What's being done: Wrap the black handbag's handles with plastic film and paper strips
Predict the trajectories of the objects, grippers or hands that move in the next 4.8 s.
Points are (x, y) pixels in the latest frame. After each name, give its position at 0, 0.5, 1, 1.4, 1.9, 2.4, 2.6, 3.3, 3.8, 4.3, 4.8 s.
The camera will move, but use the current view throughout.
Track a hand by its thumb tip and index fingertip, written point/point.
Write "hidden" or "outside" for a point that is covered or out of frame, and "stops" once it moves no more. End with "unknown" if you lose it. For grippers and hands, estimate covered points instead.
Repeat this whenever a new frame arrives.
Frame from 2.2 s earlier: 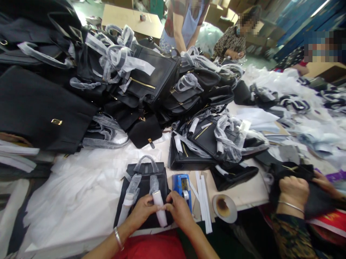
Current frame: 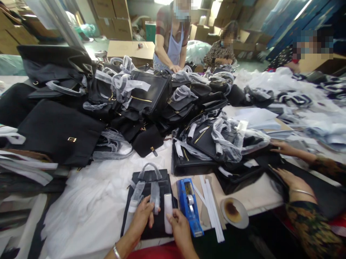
white film-wrapped handbag strap: (168, 213) (166, 218) (164, 219) (164, 219) (163, 218) (162, 217) (161, 216) (165, 214) stops
left hand: (155, 201)/(155, 196) (162, 203)/(161, 205) (163, 204)/(162, 208) (163, 204)/(164, 209) (161, 206)/(163, 210) (159, 205)/(162, 212) (162, 208)/(165, 206) (168, 205)/(167, 203) (166, 205)/(165, 205) stops
right hand: (168, 214)/(167, 216) (169, 222)/(166, 221) (165, 223)/(163, 222) (165, 220)/(167, 218) (164, 219)/(166, 217) (163, 216)/(165, 216) (162, 214)/(165, 216) (171, 220)/(170, 209) (222, 203)/(216, 194) (218, 195)/(216, 197) (210, 192)/(208, 192)

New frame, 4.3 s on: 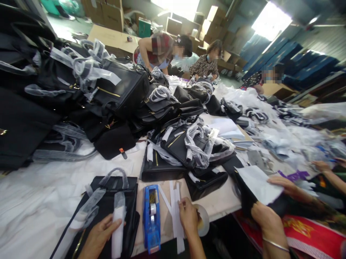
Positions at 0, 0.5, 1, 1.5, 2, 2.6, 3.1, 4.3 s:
right hand: (182, 203)/(180, 204) (175, 199)/(174, 199) (171, 199)/(170, 202) (173, 200)/(171, 199) (173, 200)/(171, 202) (175, 213)/(172, 214) (177, 215)/(173, 209) (171, 218)/(169, 214)

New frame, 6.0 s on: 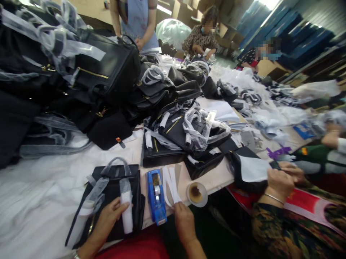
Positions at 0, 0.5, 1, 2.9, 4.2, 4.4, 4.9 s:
white and brown paper strip: (172, 189) (170, 188) (171, 188) (177, 178) (142, 202) (139, 203) (135, 204)
left hand: (128, 202)/(129, 199) (128, 202)/(129, 199) (127, 203)/(129, 200) (124, 204)/(126, 206) (121, 207)/(125, 201) stops
right hand: (176, 209)/(173, 212) (174, 206)/(175, 210) (177, 205)/(181, 213) (181, 197)/(178, 196) (157, 200)/(154, 204) (153, 200)/(150, 205) (147, 199)/(146, 206)

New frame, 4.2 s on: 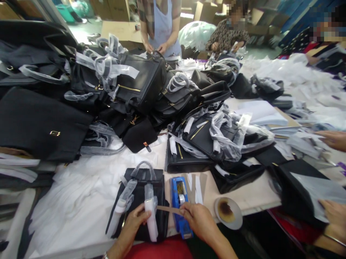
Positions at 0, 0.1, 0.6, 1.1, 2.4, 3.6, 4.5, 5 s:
white and brown paper strip: (169, 209) (166, 211) (162, 210) (160, 210) (142, 208) (141, 209) (142, 212) (140, 212)
right hand: (184, 211)/(181, 215) (179, 210)/(177, 215) (174, 208)/(173, 215) (170, 210)/(168, 216) (157, 210)/(158, 210) (155, 207)/(157, 208) (155, 214)/(158, 204) (153, 211)/(157, 210)

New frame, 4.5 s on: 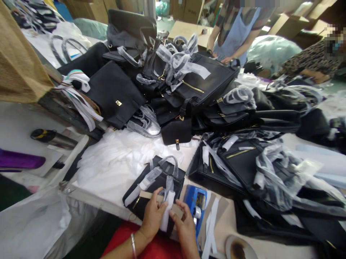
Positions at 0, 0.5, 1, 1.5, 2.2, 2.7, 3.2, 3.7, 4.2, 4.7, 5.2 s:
left hand: (166, 202)/(162, 189) (167, 204)/(164, 194) (166, 204)/(165, 193) (163, 204)/(158, 184) (160, 204)/(158, 186) (146, 203)/(137, 190) (156, 206)/(156, 200) (164, 200)/(163, 212) (165, 202)/(165, 208) (165, 202)/(163, 210) (165, 202)/(162, 210)
right hand: (173, 211)/(176, 202) (172, 206)/(175, 207) (170, 204)/(173, 200) (171, 205)/(172, 201) (169, 203)/(173, 198) (169, 203)/(173, 198) (169, 203)/(173, 197) (170, 203)/(173, 197) (170, 204)/(173, 198) (169, 203)/(173, 198) (167, 205)/(171, 198)

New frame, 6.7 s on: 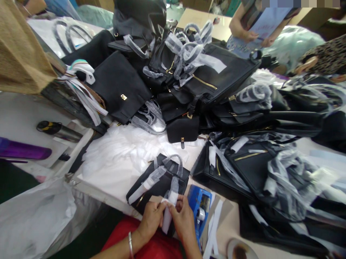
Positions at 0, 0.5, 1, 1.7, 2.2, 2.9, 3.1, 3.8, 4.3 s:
white and brown paper strip: (161, 201) (169, 204) (170, 211) (177, 208) (179, 208) (180, 207) (180, 207) (180, 207) (177, 207)
left hand: (167, 199)/(163, 220) (167, 204)/(171, 208) (169, 206)/(173, 212) (173, 208)/(167, 209) (174, 208)/(169, 209) (174, 202)/(167, 201) (176, 203)/(169, 204) (174, 203)/(169, 206) (170, 201)/(164, 201)
right hand: (171, 203)/(174, 199) (173, 204)/(175, 200) (175, 205)/(180, 203) (177, 209)/(176, 208) (177, 208)/(175, 206) (178, 206)/(174, 205) (178, 207)/(176, 205) (179, 204)/(176, 206) (178, 209)/(173, 205)

